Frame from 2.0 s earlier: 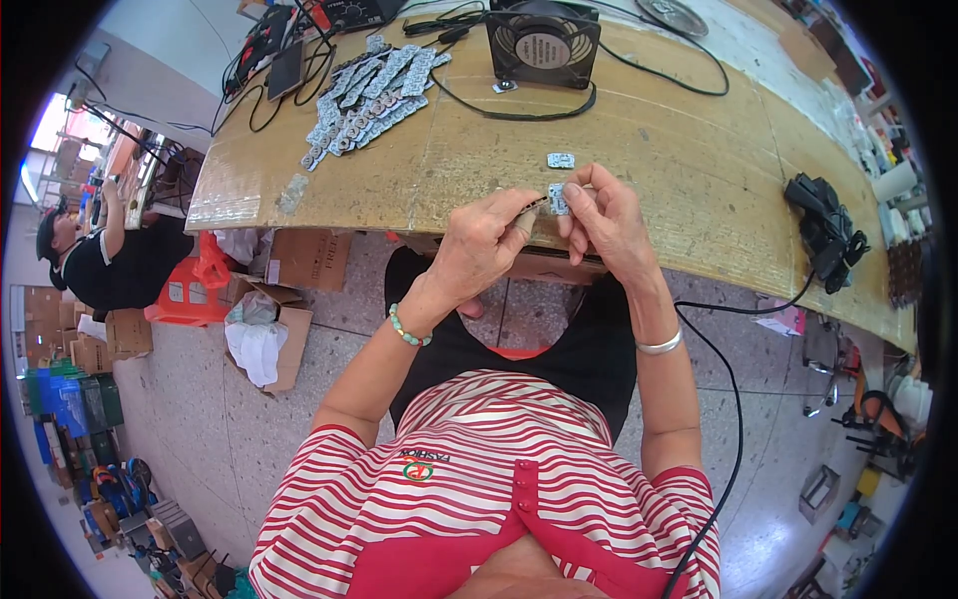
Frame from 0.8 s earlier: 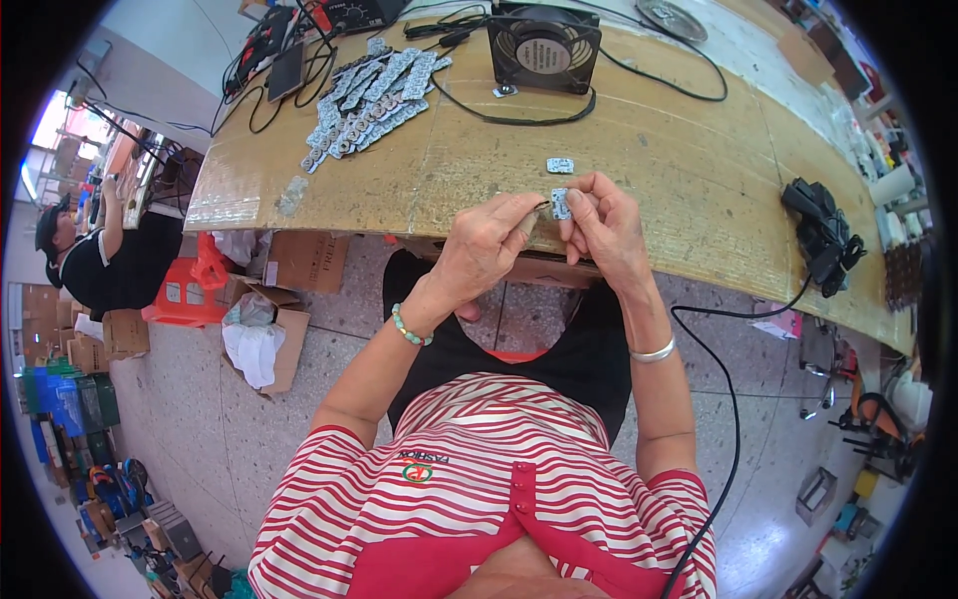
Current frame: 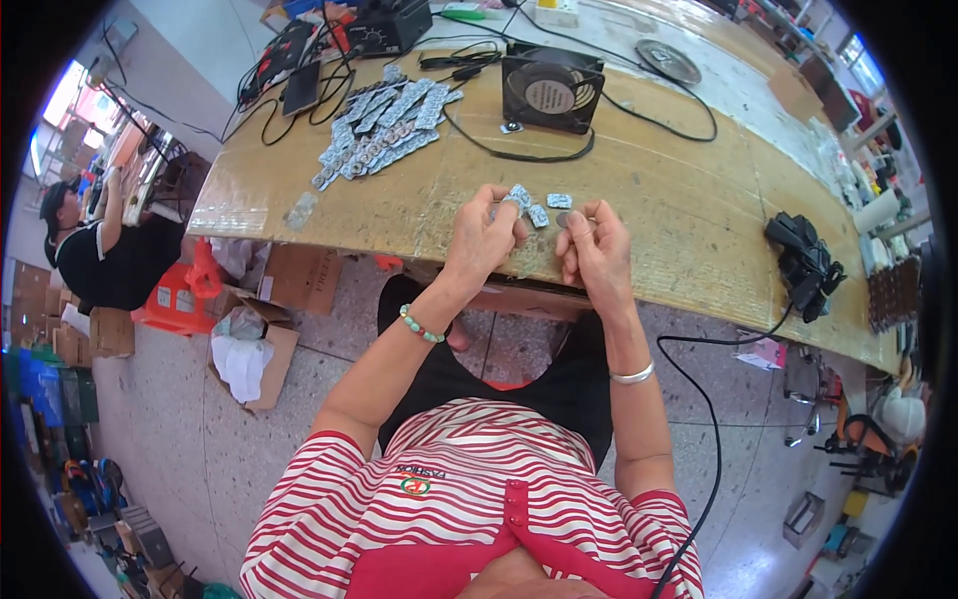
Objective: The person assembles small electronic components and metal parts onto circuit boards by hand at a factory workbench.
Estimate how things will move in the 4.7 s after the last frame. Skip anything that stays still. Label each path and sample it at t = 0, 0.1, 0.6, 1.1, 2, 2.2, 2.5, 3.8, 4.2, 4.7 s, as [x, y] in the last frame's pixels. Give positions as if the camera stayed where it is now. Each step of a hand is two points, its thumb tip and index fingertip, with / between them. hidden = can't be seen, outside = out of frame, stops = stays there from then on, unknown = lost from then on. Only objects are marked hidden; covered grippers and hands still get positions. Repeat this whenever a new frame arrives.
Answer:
short strip of white circuit boards: [516, 199] [519, 206] [531, 238] [533, 242] [524, 246] [526, 243] [529, 241] [511, 212] [528, 216] [530, 223]
left hand: [517, 201]/[517, 204] [511, 204]/[518, 208] [527, 237]/[529, 242] [532, 241]/[529, 250] [536, 250]/[529, 249] [534, 250]/[529, 240] [534, 248]/[533, 240] [537, 217]/[531, 219] [524, 212]/[530, 213] [528, 219]/[535, 220]
right hand: [572, 213]/[569, 225] [571, 215]/[566, 224] [561, 224]/[558, 231] [557, 225]/[552, 236] [567, 216]/[559, 235] [563, 218]/[557, 233] [559, 222]/[555, 235] [582, 206]/[574, 220] [555, 204]/[553, 216] [552, 208]/[550, 224]

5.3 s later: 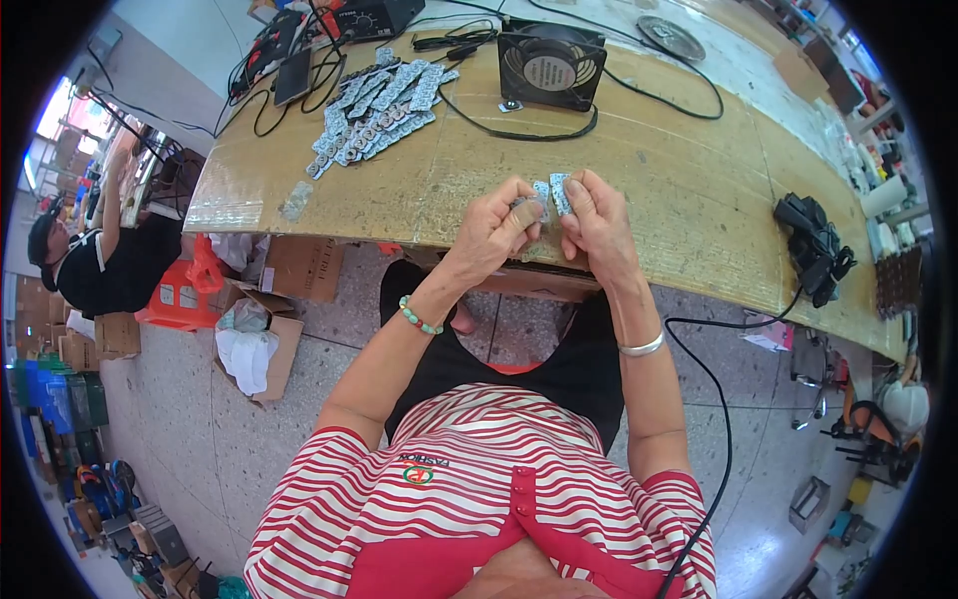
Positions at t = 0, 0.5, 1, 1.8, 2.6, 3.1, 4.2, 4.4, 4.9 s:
left hand: [542, 211]/[538, 218] [538, 210]/[536, 204] [534, 203]/[530, 202] [546, 216]/[550, 217] [547, 216]/[550, 217] [541, 198]/[544, 196] [543, 210]/[542, 216] [541, 211]/[544, 205] [541, 216]/[542, 202]

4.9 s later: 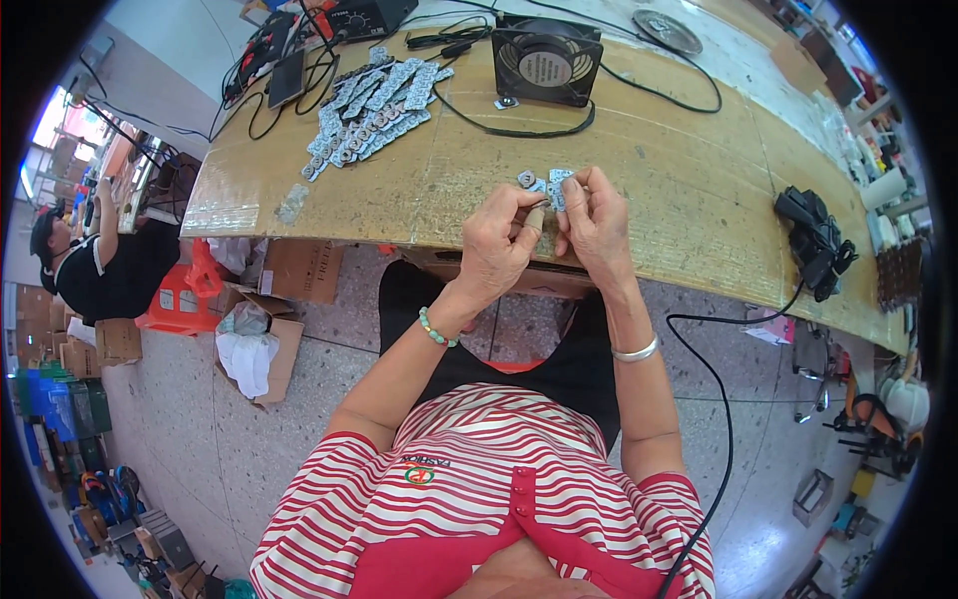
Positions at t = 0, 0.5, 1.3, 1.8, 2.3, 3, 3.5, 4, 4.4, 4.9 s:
small white circuit board: [557, 196] [556, 199] hidden hidden [537, 162] stops
left hand: [539, 214]/[540, 200] [531, 216]/[532, 199] [531, 205]/[539, 195] [538, 203]/[538, 203] [532, 195]/[540, 192] [537, 196]/[543, 197] [539, 214]/[547, 193] [538, 212]/[535, 202] [545, 197]/[544, 195] [527, 195]/[526, 177]
right hand: [566, 183]/[564, 197] [560, 185]/[561, 199] [553, 192]/[558, 195] [584, 179]/[585, 194] [560, 186]/[562, 198] [552, 186]/[559, 196] [560, 187]/[556, 203] [562, 181]/[559, 201] [562, 183]/[563, 198] [672, 33]/[671, 40]

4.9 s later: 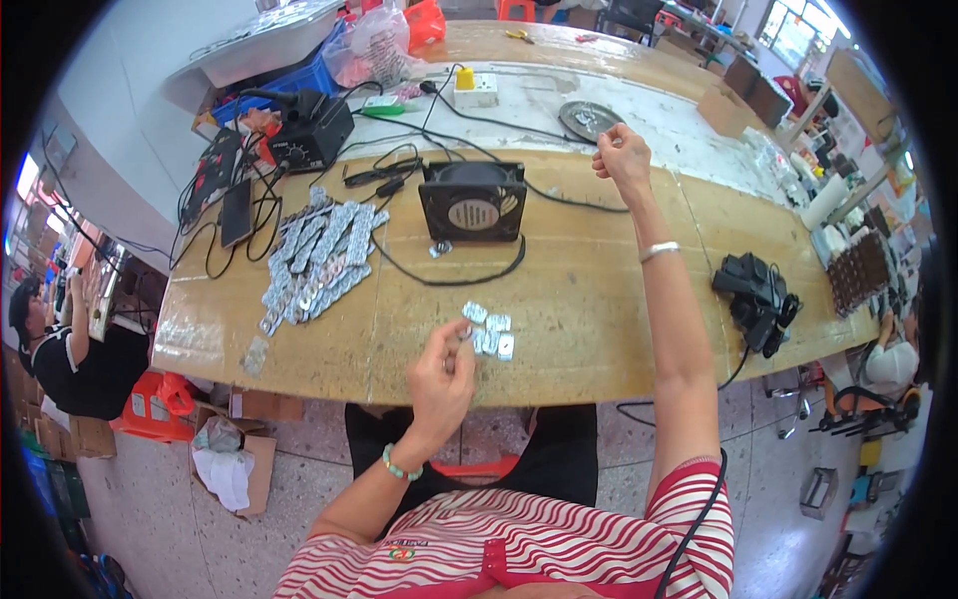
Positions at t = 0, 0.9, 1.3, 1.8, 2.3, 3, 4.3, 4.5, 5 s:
small circuit board with round metal contact: hidden [593, 131] [485, 339] [474, 352] [473, 367] [479, 364] [494, 373] stops
left hand: [469, 350]/[466, 331] [473, 362]/[474, 350] [463, 354]/[470, 343] [462, 364]/[469, 358] [466, 367]/[469, 348] [473, 365]/[478, 350] [479, 382]/[488, 362] stops
right hand: [600, 135]/[599, 143] [604, 131]/[600, 140] [494, 334]/[492, 343] [486, 359]/[487, 357] [495, 362]/[491, 348] [493, 361]/[489, 353] [496, 358]/[497, 367] stops

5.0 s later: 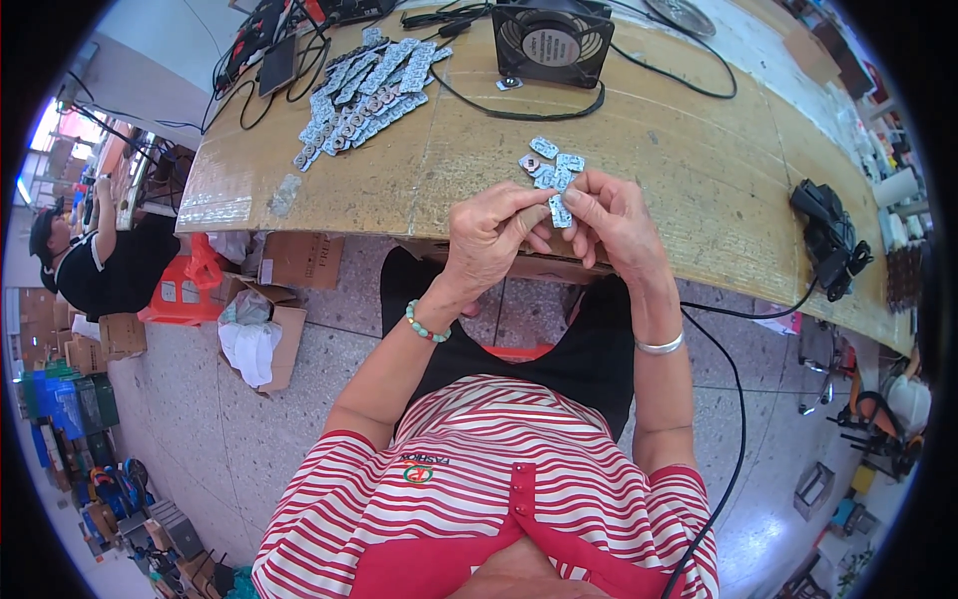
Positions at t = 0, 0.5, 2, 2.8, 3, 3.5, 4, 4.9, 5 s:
small circuit board with round metal contact: [560, 211] [561, 210] [562, 197] [621, 180] [705, 64] hidden hidden hidden hidden
long strip of white circuit boards: hidden hidden hidden hidden hidden hidden hidden [439, 99] [474, 127]
left hand: [543, 213]/[553, 197] [543, 213]/[552, 199] [549, 220]/[551, 201] [616, 178]/[611, 185] [701, 61]/[694, 67] outside [404, 5]/[404, 12] [429, 106]/[436, 92] [460, 136]/[466, 124]

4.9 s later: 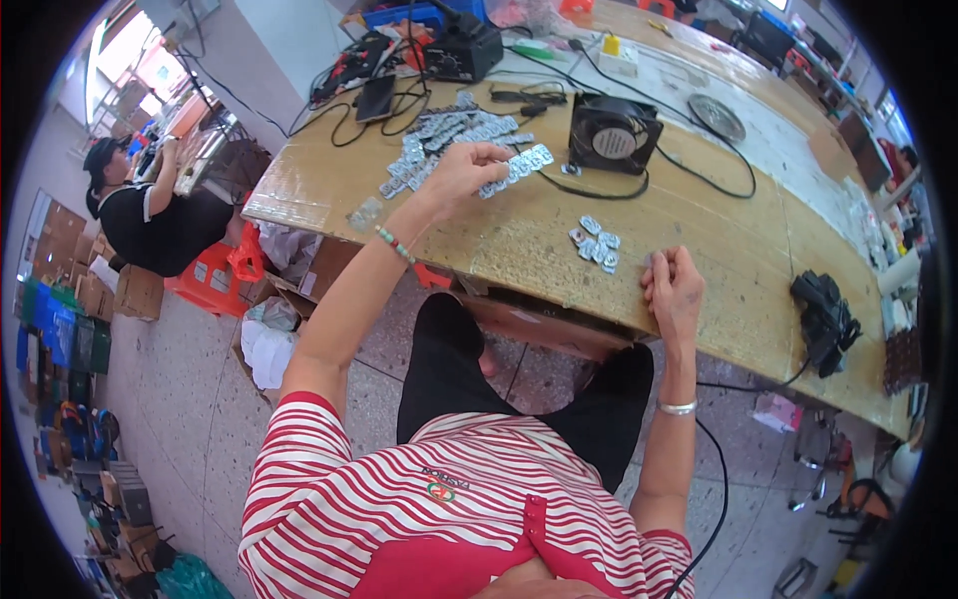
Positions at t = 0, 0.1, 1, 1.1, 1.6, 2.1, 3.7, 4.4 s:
small gray metal disc: [648, 259] [646, 260] [617, 255] [615, 257] [606, 264] [620, 256] hidden hidden
long strip of white circuit boards: [516, 169] [540, 199] [580, 264] [580, 266] [576, 270] [582, 270] [578, 274] [587, 273]
left hand: [508, 173]/[515, 163] [528, 203]/[534, 194] [583, 274]/[582, 263] [583, 274]/[582, 265] [572, 273]/[573, 265] [582, 273]/[581, 276] [577, 278]/[577, 279] [590, 279]/[584, 282]
right hand: [657, 257]/[655, 268] [653, 257]/[652, 267] [626, 247]/[618, 256] [623, 248]/[617, 258] [607, 259]/[605, 265] [620, 253]/[615, 259] [605, 267]/[599, 266] [609, 258]/[602, 273]

